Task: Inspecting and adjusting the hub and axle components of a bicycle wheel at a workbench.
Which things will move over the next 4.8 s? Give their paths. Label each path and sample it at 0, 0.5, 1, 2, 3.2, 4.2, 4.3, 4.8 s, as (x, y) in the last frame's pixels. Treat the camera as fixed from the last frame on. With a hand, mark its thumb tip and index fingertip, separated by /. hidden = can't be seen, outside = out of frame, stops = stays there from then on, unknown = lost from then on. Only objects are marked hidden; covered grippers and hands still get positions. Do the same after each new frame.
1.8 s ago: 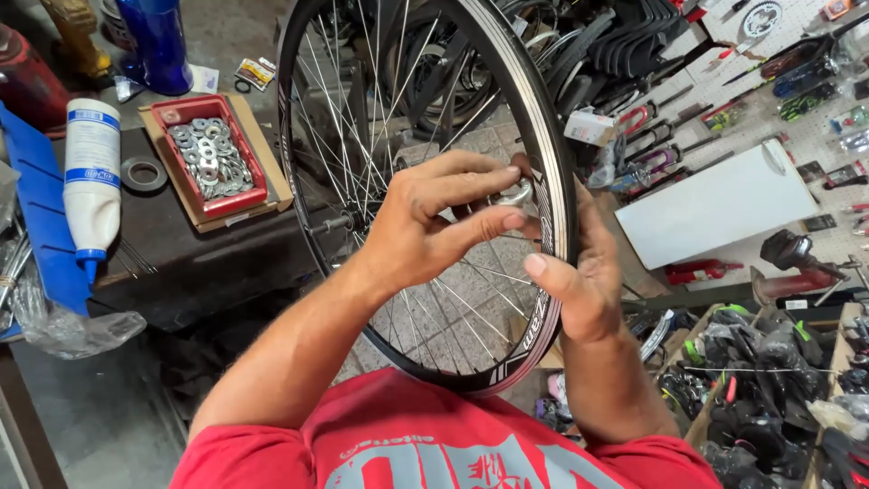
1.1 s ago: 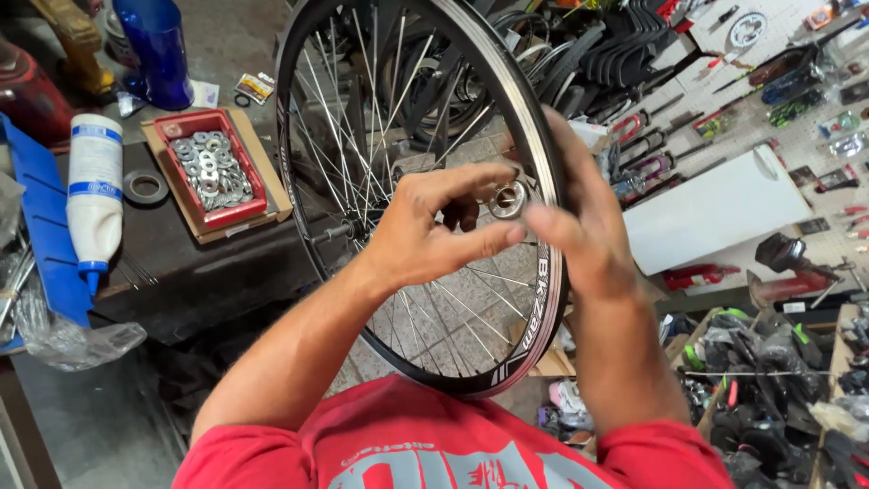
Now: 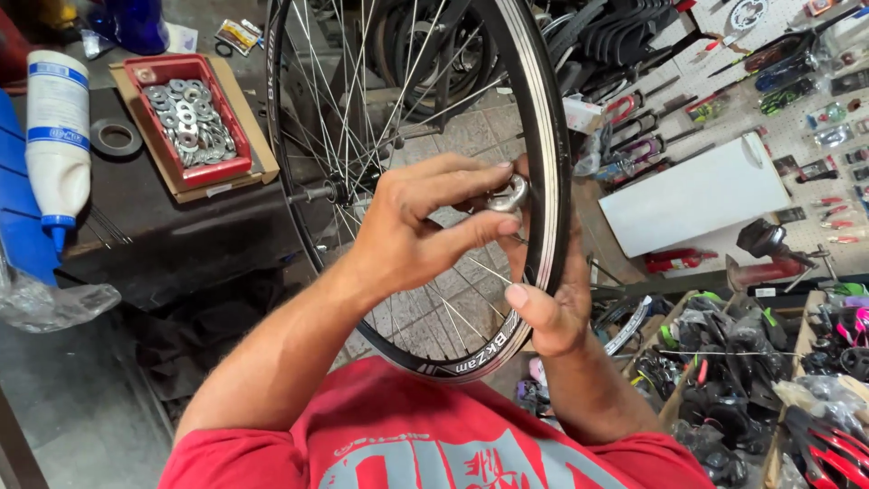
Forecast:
round silver spoke wrench: (506, 193) (505, 190) (498, 224) (510, 171) (493, 247) (513, 191) (516, 192) (515, 211)
left hand: (512, 226)/(514, 171) (501, 186)/(507, 163) (504, 253)/(510, 194) (508, 191)/(509, 145) (508, 270)/(510, 219) (514, 171)/(520, 155) (516, 168)/(527, 166) (526, 203)/(530, 182)
right hand: (515, 285)/(552, 192) (511, 275)/(541, 200) (513, 201)/(497, 96) (529, 269)/(549, 164) (514, 340)/(543, 272) (515, 279)/(551, 192) (515, 276)/(545, 195) (518, 288)/(554, 220)

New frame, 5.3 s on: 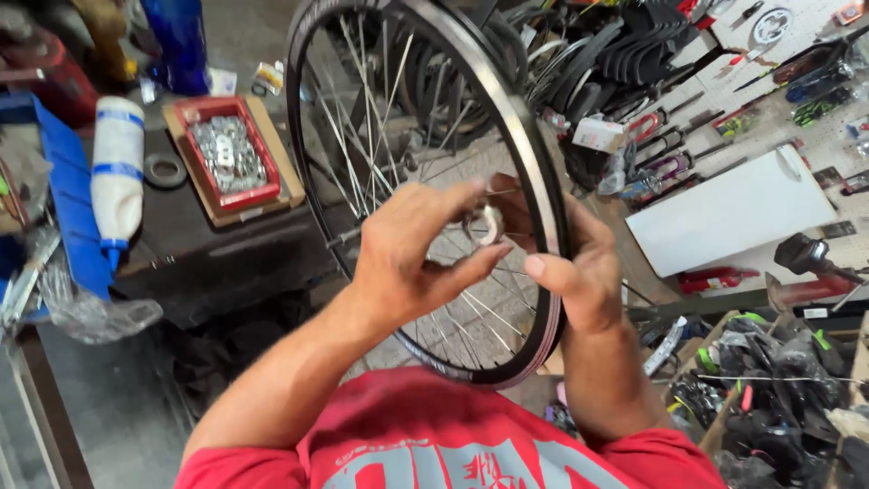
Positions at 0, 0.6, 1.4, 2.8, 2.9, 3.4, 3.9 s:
black spoked bicycle wheel: (418, 190) (425, 188) (415, 177) (416, 180) (418, 183) (437, 156) (476, 155)
round silver spoke wrench: (483, 224) (516, 221) (513, 232) (501, 193) (507, 198) (485, 204) (477, 216)
left hand: (507, 247)/(493, 196) (531, 256)/(521, 203) (512, 257)/(522, 219) (508, 217)/(503, 176) (513, 222)/(511, 179) (478, 207)/(487, 185) (470, 223)/(469, 184)
right hand: (526, 263)/(522, 184) (537, 294)/(563, 222) (523, 300)/(549, 242) (532, 252)/(527, 202) (535, 257)/(532, 202) (512, 275)/(528, 204) (523, 278)/(522, 215)

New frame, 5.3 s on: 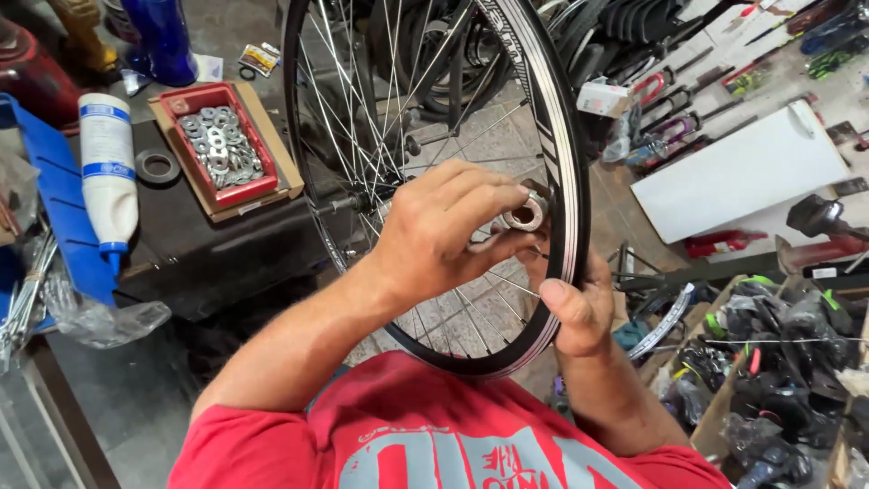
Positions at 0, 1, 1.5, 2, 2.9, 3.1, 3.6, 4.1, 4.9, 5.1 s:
black spoked bicycle wheel: (424, 166) (416, 166) (402, 166) (414, 162) (481, 126) (500, 129) (500, 136) (502, 135) (417, 144) (400, 145)
round silver spoke wrench: (524, 211) (521, 209) (479, 174) (511, 161) (497, 168) (490, 164) (486, 165) (474, 166) (458, 158) (456, 152)
left hand: (539, 239)/(521, 197) (525, 188)/(535, 174) (502, 207)/(478, 145) (535, 186)/(500, 141) (493, 188)/(487, 140) (490, 176)/(488, 142) (494, 178)/(484, 140) (469, 153)/(463, 142) (493, 188)/(483, 127) (483, 186)/(455, 111)
right hand: (551, 287)/(539, 220) (537, 279)/(571, 201) (531, 209)/(524, 115) (542, 251)/(549, 169) (523, 254)/(538, 166) (534, 253)/(551, 161) (541, 259)/(542, 164) (537, 249)/(554, 158) (500, 148)/(470, 40) (514, 229)/(507, 113)

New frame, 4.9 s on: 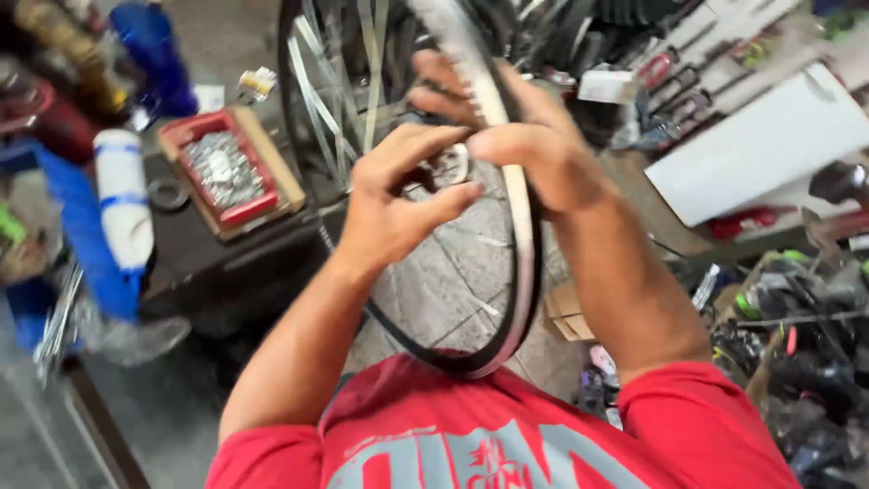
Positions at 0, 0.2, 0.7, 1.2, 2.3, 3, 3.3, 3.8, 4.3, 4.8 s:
black spoked bicycle wheel: (407, 156) (393, 158) (390, 165) (393, 154) (450, 142) (410, 186) (391, 183) (402, 169) (442, 138) (471, 139)
round silver spoke wrench: (448, 166) (443, 160) (480, 178) (495, 168) (452, 231) (485, 288) (449, 234) (495, 204) (472, 220) (453, 209)
left hand: (484, 190)/(469, 134) (472, 190)/(438, 123) (501, 207)/(478, 160) (510, 198)/(497, 155) (454, 209)/(441, 218) (496, 309)/(500, 274) (470, 249)/(454, 205) (512, 234)/(504, 182) (477, 193)/(462, 227) (448, 192)/(443, 188)
right hand: (484, 153)/(450, 55) (506, 228)/(491, 119) (526, 254)/(523, 181) (523, 251)/(530, 167) (513, 287)/(525, 230) (496, 273)/(502, 197) (498, 255)/(487, 197) (520, 259)/(524, 212) (503, 267)/(517, 198) (511, 266)/(529, 203)

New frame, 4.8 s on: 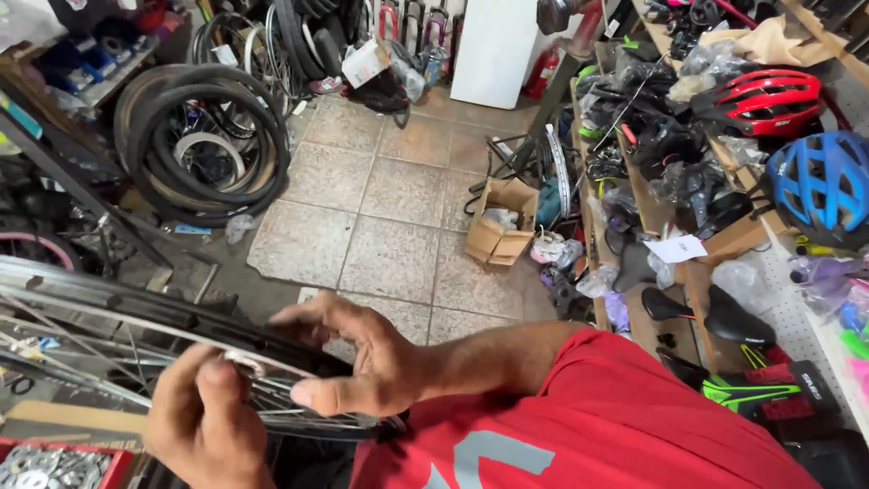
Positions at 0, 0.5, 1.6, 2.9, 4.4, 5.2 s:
black spoked bicycle wheel: (143, 353) (119, 369) (140, 357) (128, 373) (114, 419) (116, 420)
round silver spoke wrench: (244, 363) hidden (244, 333) (282, 421) (203, 387) (215, 375)
left hand: (218, 362)/(221, 353) (263, 387)/(220, 359) (249, 344)/(229, 320) (273, 409)/(269, 408) (242, 382)/(174, 386) (253, 387)/(198, 363)
right hand: (301, 395)/(270, 329) (209, 405)/(117, 341) (333, 375)/(282, 299) (378, 372)/(428, 379) (284, 395)/(238, 335) (293, 395)/(242, 295)

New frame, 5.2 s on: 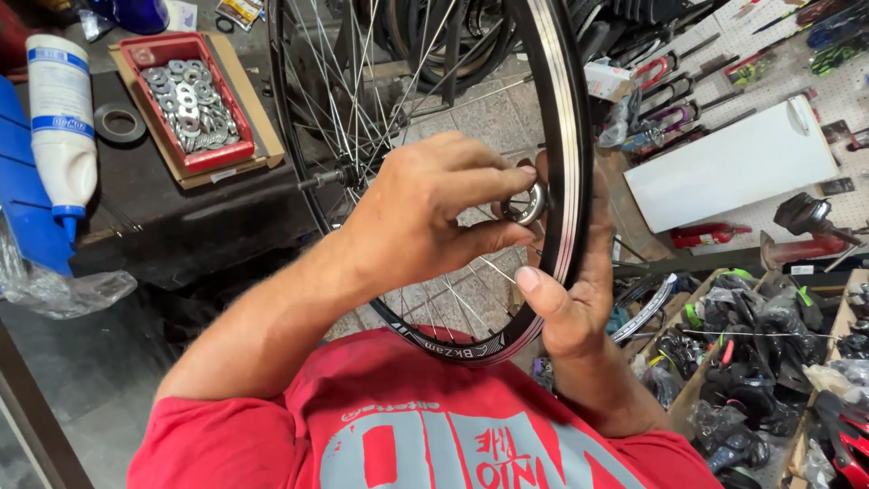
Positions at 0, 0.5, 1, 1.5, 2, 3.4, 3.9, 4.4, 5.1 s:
black spoked bicycle wheel: (410, 143) (415, 145) (415, 146) (418, 147) (411, 144) (442, 123) (488, 129) (447, 105) (407, 125)
round silver spoke wrench: (524, 200) (530, 206) (527, 211) (539, 215) (525, 213) (500, 160) (475, 174) (495, 191) (512, 182)
left hand: (533, 237)/(530, 180) (524, 233)/(531, 196) (537, 189)/(528, 233) (534, 238)/(546, 198) (539, 196)/(551, 176) (498, 190)/(505, 146) (476, 150)/(475, 146) (508, 213)/(520, 147) (520, 216)/(521, 145)
right hand: (529, 272)/(589, 169) (528, 274)/(584, 182) (526, 268)/(553, 202) (538, 270)/(570, 217) (534, 246)/(588, 147) (509, 267)/(547, 173) (511, 263)/(554, 165) (519, 170)/(494, 63) (533, 271)/(544, 198)

